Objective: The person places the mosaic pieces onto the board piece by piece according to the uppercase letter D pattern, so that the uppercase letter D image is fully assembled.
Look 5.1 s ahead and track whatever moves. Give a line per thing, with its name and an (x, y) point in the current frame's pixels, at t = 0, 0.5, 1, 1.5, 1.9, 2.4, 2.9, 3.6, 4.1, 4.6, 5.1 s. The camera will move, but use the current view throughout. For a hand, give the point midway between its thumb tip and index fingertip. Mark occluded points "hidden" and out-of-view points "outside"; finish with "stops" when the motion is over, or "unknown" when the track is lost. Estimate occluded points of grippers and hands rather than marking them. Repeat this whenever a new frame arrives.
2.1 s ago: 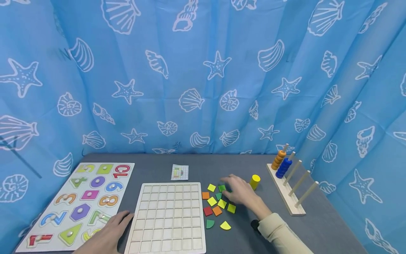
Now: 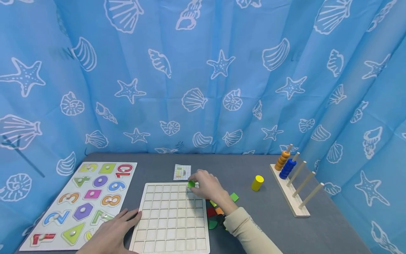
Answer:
green square tile: (191, 184) (166, 191) (158, 194) stops
right hand: (193, 186) (167, 192) (160, 197) (158, 197) (159, 198) (160, 197) (176, 189) (222, 190) (235, 195) (236, 199) (235, 199)

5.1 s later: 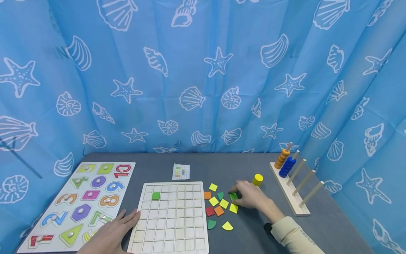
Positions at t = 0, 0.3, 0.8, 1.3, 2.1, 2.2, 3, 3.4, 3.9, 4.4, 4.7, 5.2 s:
green square tile: (233, 195) (233, 196) (233, 195) (226, 190) (203, 186) (198, 186) (176, 188) (170, 191) (165, 194) stops
right hand: (235, 199) (234, 199) (233, 198) (226, 193) (203, 188) (198, 188) (177, 190) (169, 194) (164, 198) stops

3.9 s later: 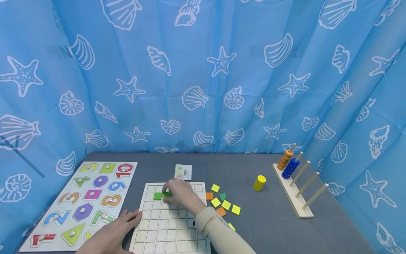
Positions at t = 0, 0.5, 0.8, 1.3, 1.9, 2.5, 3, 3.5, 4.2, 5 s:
right hand: (166, 198) (166, 198) (166, 198) (168, 199) (185, 197) (217, 195) (222, 201) (222, 208) (221, 213) (218, 206)

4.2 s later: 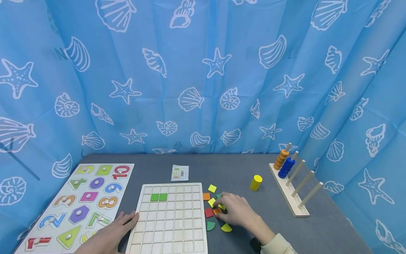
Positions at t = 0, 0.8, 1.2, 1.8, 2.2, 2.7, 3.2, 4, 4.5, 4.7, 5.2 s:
yellow square tile: (212, 202) (213, 202) (212, 204) (213, 205) (209, 202) (195, 198) (177, 197) (171, 196) stops
right hand: (218, 214) (214, 206) (214, 207) (215, 207) (210, 204) (197, 200) (179, 199) (173, 198) stops

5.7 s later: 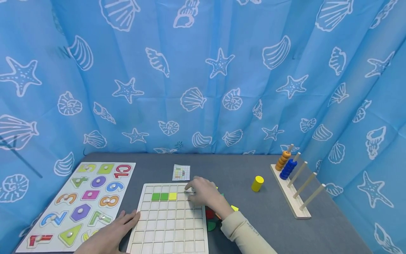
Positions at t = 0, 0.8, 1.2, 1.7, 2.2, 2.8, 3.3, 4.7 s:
dark green quarter-circle tile: (220, 197) (220, 197) (221, 197) (219, 197) (219, 198) (219, 198) (212, 197) (182, 202)
right hand: (191, 194) (220, 198) (223, 199) (220, 201) (219, 201) (218, 201) (210, 199) (180, 206)

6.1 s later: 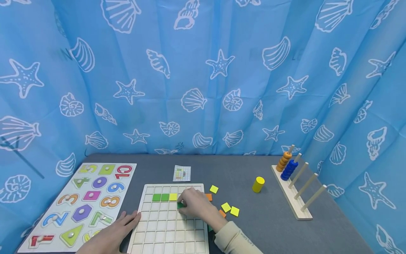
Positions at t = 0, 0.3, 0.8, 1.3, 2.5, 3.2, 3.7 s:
red square tile: (210, 215) (210, 215) (210, 215) (210, 215) (209, 214) (210, 211) (202, 211)
right hand: (181, 208) (182, 208) (196, 206) (212, 211) (212, 219) (210, 214) (203, 215)

